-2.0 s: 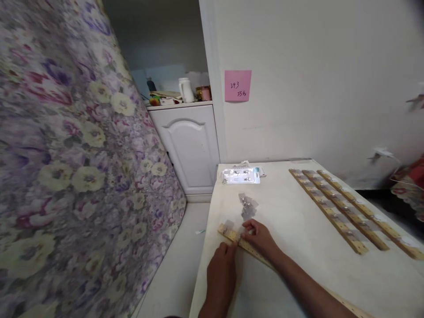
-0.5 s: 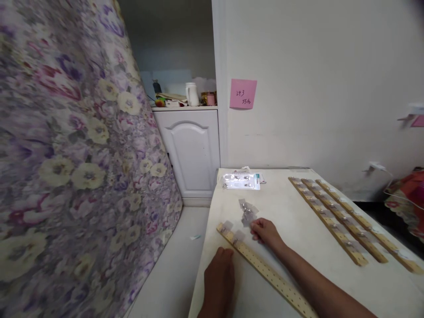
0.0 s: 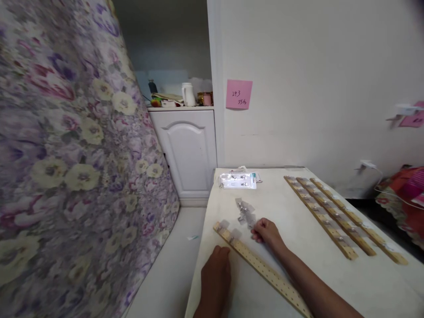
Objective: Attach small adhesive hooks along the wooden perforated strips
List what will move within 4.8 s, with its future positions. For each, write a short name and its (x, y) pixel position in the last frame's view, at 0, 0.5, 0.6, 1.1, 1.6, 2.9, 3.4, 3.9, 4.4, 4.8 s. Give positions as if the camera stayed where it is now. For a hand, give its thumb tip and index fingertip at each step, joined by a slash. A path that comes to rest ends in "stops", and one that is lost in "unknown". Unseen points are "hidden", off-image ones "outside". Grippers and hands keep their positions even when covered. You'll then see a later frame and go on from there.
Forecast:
clear adhesive hook: (251, 225) (261, 225) (262, 226) (262, 239) (256, 246) (249, 246) stops
left hand: (226, 257)/(232, 257) (231, 256)/(238, 253) (234, 257)/(241, 254) (241, 262)/(250, 254) (251, 265)/(247, 244) (239, 268)/(243, 256) stops
right hand: (254, 228)/(257, 229) (270, 233)/(270, 235) (272, 234)/(272, 236) (272, 239)/(267, 237) (265, 242)/(264, 243) (250, 244)/(250, 245) stops

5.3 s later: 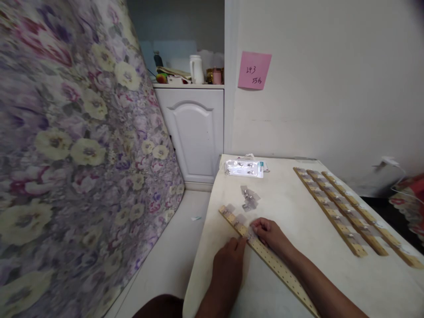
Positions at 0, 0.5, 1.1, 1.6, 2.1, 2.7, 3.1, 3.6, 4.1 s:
clear adhesive hook: hidden hidden hidden hidden (253, 204) (253, 203) (263, 208) (283, 234) (288, 240)
left hand: (239, 251)/(245, 238) (239, 251)/(245, 238) (240, 250)/(245, 239) (237, 252)/(244, 238) (236, 251)/(243, 237) (238, 249)/(244, 243) (239, 249)/(244, 243) (236, 248)/(241, 243) (245, 262)/(250, 255)
right hand: (253, 229)/(253, 230) (253, 228)/(253, 229) (251, 232)/(252, 229) (251, 231)/(252, 230) (259, 219)/(259, 219) (258, 205)/(259, 207) (270, 210)/(272, 211) (287, 226)/(284, 227) (291, 234)/(289, 231)

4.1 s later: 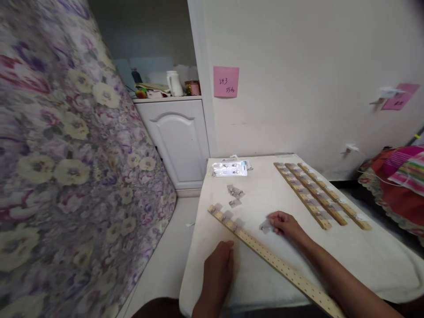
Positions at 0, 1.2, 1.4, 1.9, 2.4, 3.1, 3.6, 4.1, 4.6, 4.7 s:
perforated wooden strip: (253, 245) (255, 246) (255, 246) (254, 245) (254, 245) (253, 246) (255, 247) (251, 245) (240, 233) (239, 232)
clear adhesive hook: (266, 226) (251, 235) (251, 235) (251, 235) (251, 235) (250, 235) (237, 222) stops
left hand: (230, 251)/(235, 245) (238, 258)/(243, 241) stops
right hand: (269, 221)/(269, 219) (251, 231)/(251, 229) (252, 231)/(251, 229) (250, 232)/(252, 230) (250, 235)/(251, 230) (252, 233)/(253, 227) (276, 269)/(277, 261) (272, 262)/(274, 260) (255, 246)/(257, 244) (254, 245)/(256, 244)

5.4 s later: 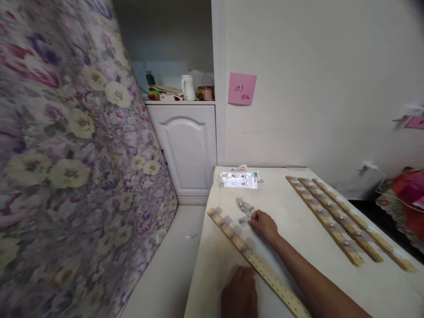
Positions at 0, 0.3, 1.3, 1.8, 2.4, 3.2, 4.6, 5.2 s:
clear adhesive hook: (244, 220) (246, 220) (264, 260) stops
left hand: (250, 281)/(258, 276) (250, 281)/(258, 276) (249, 287)/(256, 266) (249, 288)/(256, 267) (250, 288)/(257, 267) (250, 289)/(258, 267) (252, 284)/(258, 271) (251, 288)/(258, 272)
right hand: (252, 222)/(253, 221) (254, 221)/(256, 222) (268, 258)/(268, 257) (269, 258)/(269, 257) (270, 259)/(269, 258) (271, 260)/(269, 259) (264, 259)/(267, 256) (273, 249)/(274, 250)

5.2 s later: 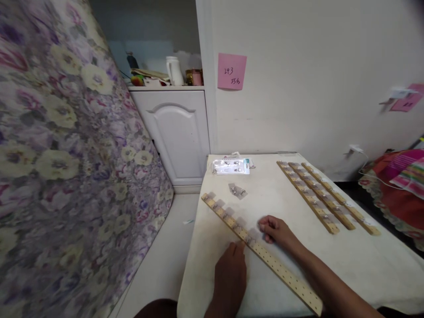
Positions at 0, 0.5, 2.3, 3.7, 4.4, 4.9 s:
clear adhesive hook: (241, 193) (241, 193) (238, 195) (270, 248) stops
left hand: (239, 257)/(246, 245) (237, 257)/(246, 254) (237, 257)/(245, 254) (255, 280)/(262, 258) (256, 277)/(263, 257) (256, 275)/(263, 257)
right hand: (259, 225)/(261, 227) (248, 194)/(247, 191) (246, 195)/(246, 195) (275, 247)/(276, 246) stops

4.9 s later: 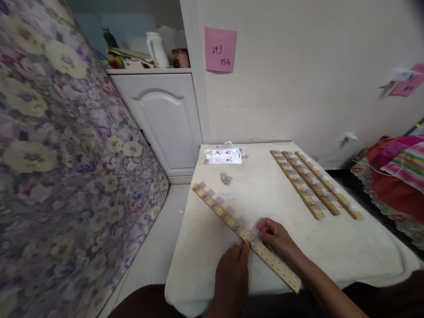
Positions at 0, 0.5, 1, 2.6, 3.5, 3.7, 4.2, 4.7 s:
clear adhesive hook: (227, 180) (227, 180) (227, 180) (224, 180) (283, 250) (283, 256) stops
right hand: (260, 235)/(261, 232) (256, 235)/(258, 235) (256, 236)/(256, 232) (229, 182)/(230, 179) (281, 238)/(284, 241) (276, 245)/(280, 247) stops

